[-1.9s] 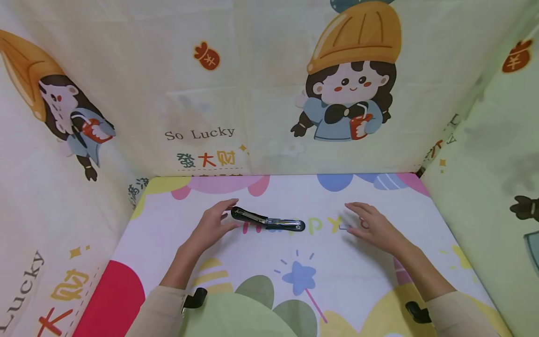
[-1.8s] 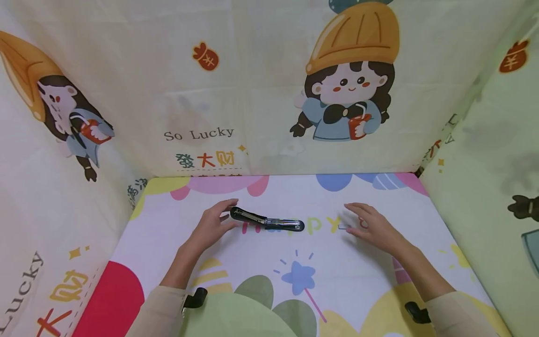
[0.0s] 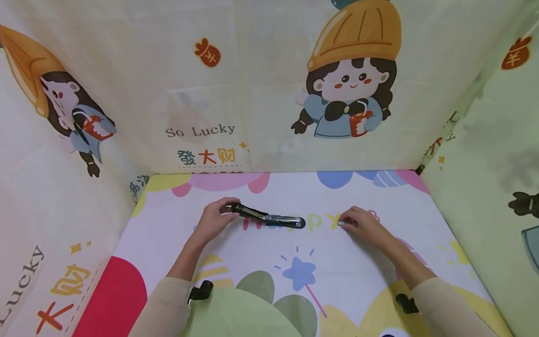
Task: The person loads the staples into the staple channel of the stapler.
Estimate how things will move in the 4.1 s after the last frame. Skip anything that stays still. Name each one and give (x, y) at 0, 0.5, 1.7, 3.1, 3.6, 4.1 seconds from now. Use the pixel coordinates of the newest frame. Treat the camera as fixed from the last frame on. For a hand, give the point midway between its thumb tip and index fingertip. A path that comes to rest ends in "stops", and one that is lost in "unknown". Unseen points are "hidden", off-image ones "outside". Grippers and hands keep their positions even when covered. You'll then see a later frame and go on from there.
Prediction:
silver strip of staples: (343, 223) (334, 220) (289, 213) (277, 217) stops
right hand: (342, 225) (334, 222) (285, 216) (276, 221) stops

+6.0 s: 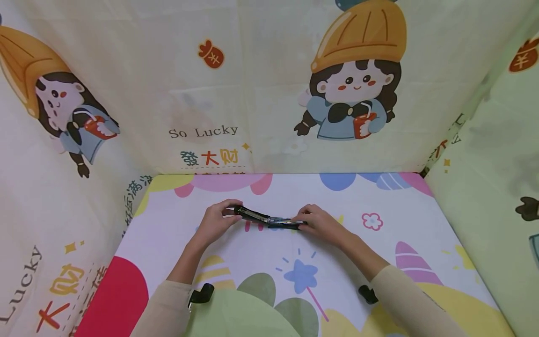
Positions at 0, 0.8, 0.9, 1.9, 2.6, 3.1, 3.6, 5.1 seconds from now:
black stapler: (269, 221) (270, 221) (270, 220) (279, 219) (285, 218) (289, 219) (293, 220) (294, 221)
left hand: (240, 213) (241, 212) (242, 212) (264, 207) (285, 210) (293, 213) (300, 218) (295, 221)

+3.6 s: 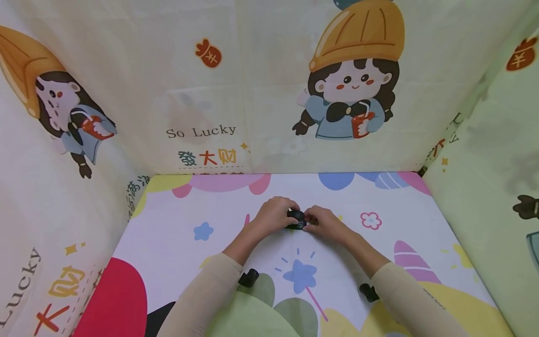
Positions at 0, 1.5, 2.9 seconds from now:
left hand: (299, 217) (293, 221) (287, 216)

